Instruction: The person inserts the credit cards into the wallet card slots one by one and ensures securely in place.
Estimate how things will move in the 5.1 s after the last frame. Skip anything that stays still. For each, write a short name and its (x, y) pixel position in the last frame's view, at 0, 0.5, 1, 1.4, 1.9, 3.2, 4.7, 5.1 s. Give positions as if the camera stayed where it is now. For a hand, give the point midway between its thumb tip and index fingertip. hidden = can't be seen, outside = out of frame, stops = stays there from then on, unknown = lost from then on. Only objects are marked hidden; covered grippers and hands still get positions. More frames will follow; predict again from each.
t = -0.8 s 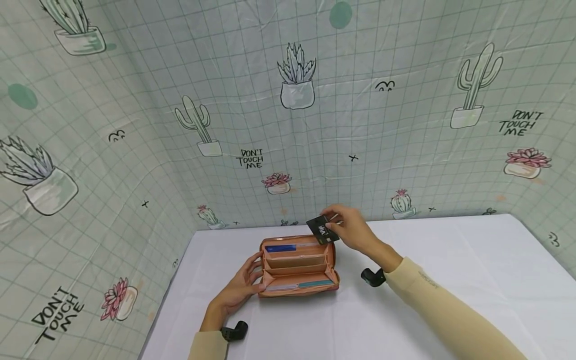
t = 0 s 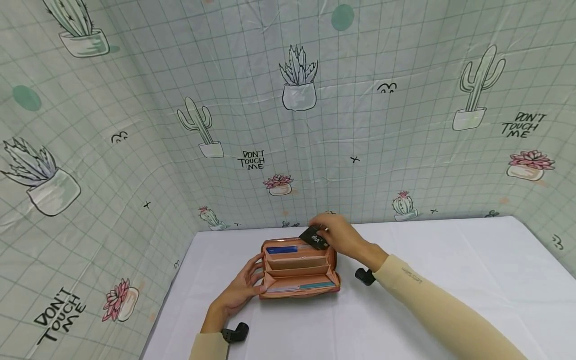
black VIP card: (315, 238) (313, 240) (312, 243) (311, 244) stops
right hand: (315, 229) (310, 231) (308, 237) (307, 236) (306, 237) (309, 242) (313, 248) (313, 246)

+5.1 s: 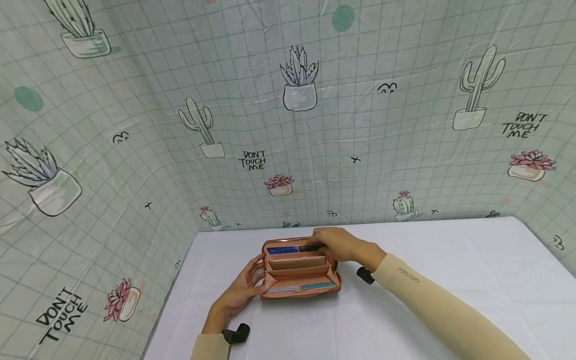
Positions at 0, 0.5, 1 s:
right hand: (313, 246) (338, 234) unknown

